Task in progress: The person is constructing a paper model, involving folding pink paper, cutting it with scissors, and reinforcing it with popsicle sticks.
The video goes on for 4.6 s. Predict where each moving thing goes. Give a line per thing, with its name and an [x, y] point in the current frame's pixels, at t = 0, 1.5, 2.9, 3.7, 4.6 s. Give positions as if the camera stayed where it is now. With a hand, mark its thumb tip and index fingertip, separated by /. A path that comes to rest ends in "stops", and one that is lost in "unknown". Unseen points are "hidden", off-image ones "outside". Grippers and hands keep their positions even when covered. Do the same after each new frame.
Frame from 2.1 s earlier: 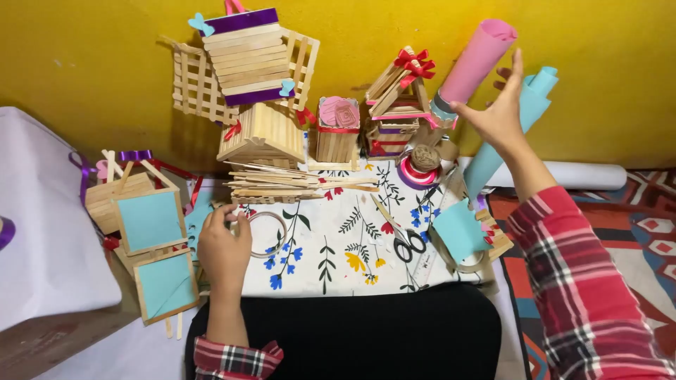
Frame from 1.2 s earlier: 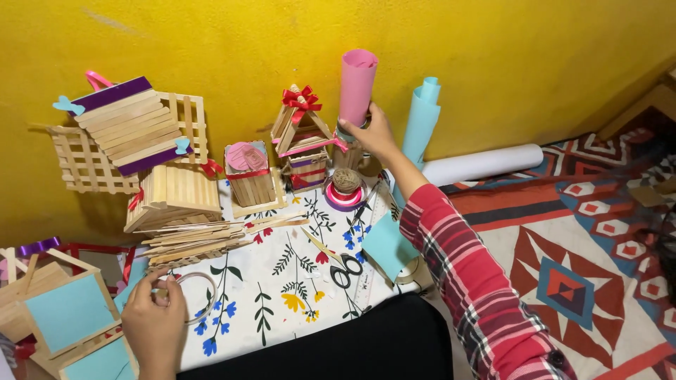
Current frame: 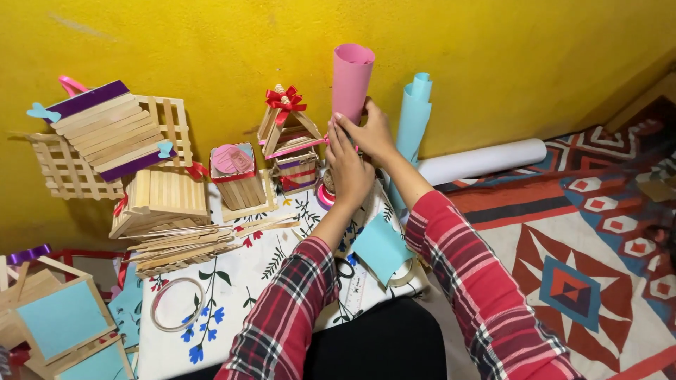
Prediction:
pink paper sheet: [351, 84] [305, 258] [247, 321] [272, 307] [272, 312]
left hand: [362, 160]/[337, 124] [293, 266]/[291, 233] [166, 314]/[177, 284] [243, 321]/[229, 293] outside/[214, 303]
right hand: [335, 117]/[351, 106] [339, 210]/[341, 214] [269, 368]/[252, 364] [310, 329]/[295, 263] [351, 326]/[308, 251]

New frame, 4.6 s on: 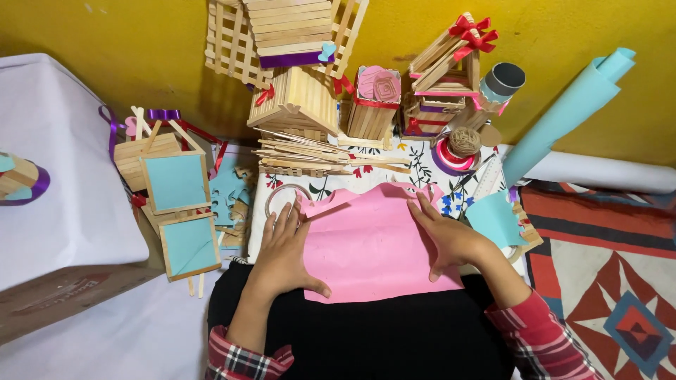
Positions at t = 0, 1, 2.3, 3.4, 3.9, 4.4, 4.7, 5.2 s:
pink paper sheet: [368, 245] [364, 234] [369, 230] [374, 227] [373, 228] [369, 199] [443, 187] [388, 196]
left hand: [333, 301]/[309, 218] [314, 227]/[315, 222] [369, 285]/[337, 218] [348, 273]/[317, 207] [347, 280]/[313, 210] [326, 253]/[311, 213] [353, 213]/[344, 157] [347, 212]/[348, 192]
right hand: [436, 285]/[410, 201] [400, 256]/[412, 203] [366, 236]/[395, 192] [410, 289]/[418, 198] [410, 289]/[419, 197] [426, 248]/[405, 232] [479, 193]/[456, 203] [428, 203]/[454, 147]

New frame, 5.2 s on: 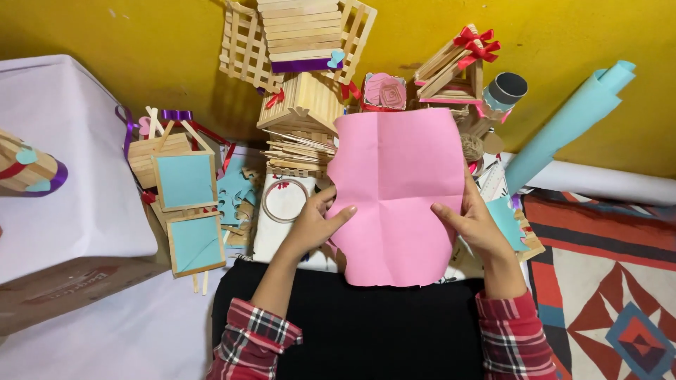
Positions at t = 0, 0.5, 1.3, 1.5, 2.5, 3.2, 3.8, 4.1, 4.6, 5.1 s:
pink paper sheet: [395, 197] [401, 192] [400, 188] [386, 217] [379, 222] stops
left hand: [355, 211]/[356, 193] [342, 204]/[347, 200] [332, 195]/[332, 186] [300, 204]/[306, 197] [330, 225]/[331, 216] [366, 266]/[342, 200] [365, 236]/[348, 202] [378, 264]/[352, 202] [379, 265]/[351, 211] [377, 265]/[351, 208]
right hand: [434, 205]/[460, 151] [453, 198]/[458, 166] [461, 253]/[441, 240] [403, 263]/[377, 242] [388, 268]/[399, 211] [400, 273]/[406, 202] [390, 272]/[404, 203] [380, 246]/[395, 205] [353, 163]/[351, 160] [346, 166]/[345, 160]

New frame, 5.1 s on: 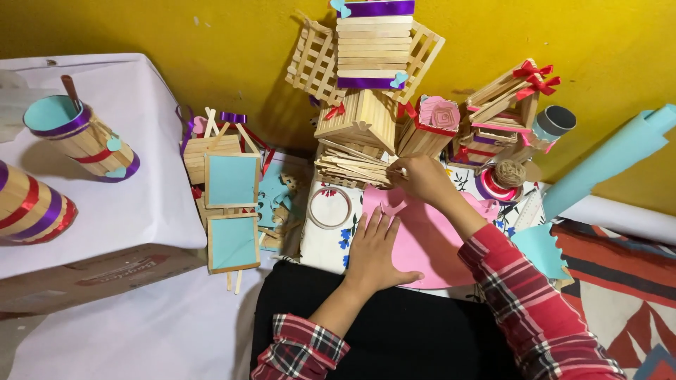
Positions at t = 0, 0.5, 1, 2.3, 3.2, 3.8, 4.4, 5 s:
wooden popsicle stick: hidden hidden [424, 251] [427, 265] [427, 265] [421, 274] stops
left hand: [421, 280]/[396, 221] [422, 281]/[397, 222] [417, 290]/[391, 223] [404, 281]/[377, 222] [406, 281]/[368, 205] [399, 274]/[375, 213] stops
right hand: [394, 179]/[392, 173] [407, 156]/[402, 158] [453, 248]/[440, 246] [464, 291]/[477, 228] [463, 282]/[470, 230] [443, 286]/[439, 278] [451, 285]/[447, 279] [457, 281]/[452, 279]

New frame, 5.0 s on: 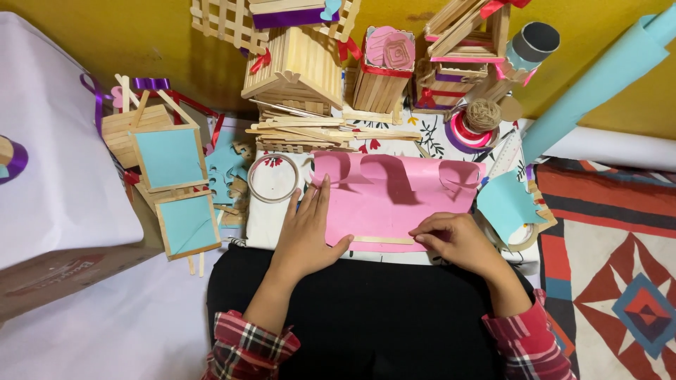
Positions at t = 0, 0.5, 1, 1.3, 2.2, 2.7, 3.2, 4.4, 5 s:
pink paper sheet: [391, 201] [391, 201] [392, 206] [390, 202] [392, 204] [391, 203] [389, 187] [402, 162] [402, 162]
thin white tape roll: [274, 177] [274, 177] [274, 177] [274, 177] [274, 177] [274, 177] [273, 172] [373, 154] [373, 152]
wooden popsicle stick: [382, 240] [381, 234] [377, 237] [378, 240] [376, 228] [370, 223] [383, 213] stops
left hand: [351, 238]/[325, 178] [338, 224]/[326, 175] [336, 231]/[344, 207] [351, 234]/[353, 221] [354, 224]/[354, 218] [339, 212]/[339, 213] [291, 198]/[290, 188] [379, 186]/[394, 165] [382, 185]/[390, 161]
right hand: [420, 241]/[415, 239] [417, 246]/[413, 241] [413, 248]/[408, 241] [411, 244]/[404, 242] [414, 240]/[409, 236] [407, 235]/[406, 231] [420, 205]/[419, 208] [392, 174]/[397, 177] [400, 172]/[407, 178]

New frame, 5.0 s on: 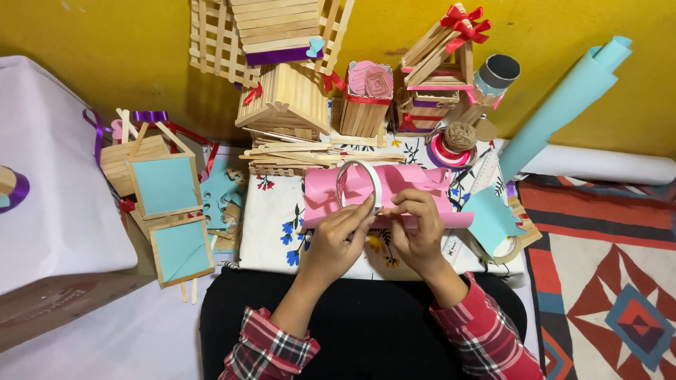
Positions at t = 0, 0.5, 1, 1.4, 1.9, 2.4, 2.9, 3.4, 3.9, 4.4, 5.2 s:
thin white tape roll: [359, 187] [346, 182] [345, 184] [345, 194] [342, 194] [351, 198] [356, 200] [361, 203] [344, 191] [335, 190] [329, 184]
black-handled scissors: hidden hidden hidden [439, 228] [499, 317] [432, 235] [407, 223] [411, 224] [442, 179] [417, 210] hidden
left hand: [369, 217]/[375, 195] [364, 210]/[350, 191] [359, 212]/[357, 199] [349, 209]/[347, 196] [349, 213]/[342, 202] [356, 220]/[350, 200] [361, 223]/[356, 202] [364, 225]/[360, 211] [349, 213]/[357, 202] [358, 219]/[356, 215] [342, 208]/[352, 202]
right hand: [385, 204]/[392, 209] [418, 219]/[417, 206] [451, 227]/[443, 209] [442, 223]/[449, 224] [533, 330]/[534, 332] [467, 267]/[469, 233] [447, 240]/[449, 215] [452, 236]/[451, 216] [472, 192]/[475, 178] [453, 218]/[449, 199] [376, 202]/[369, 196]

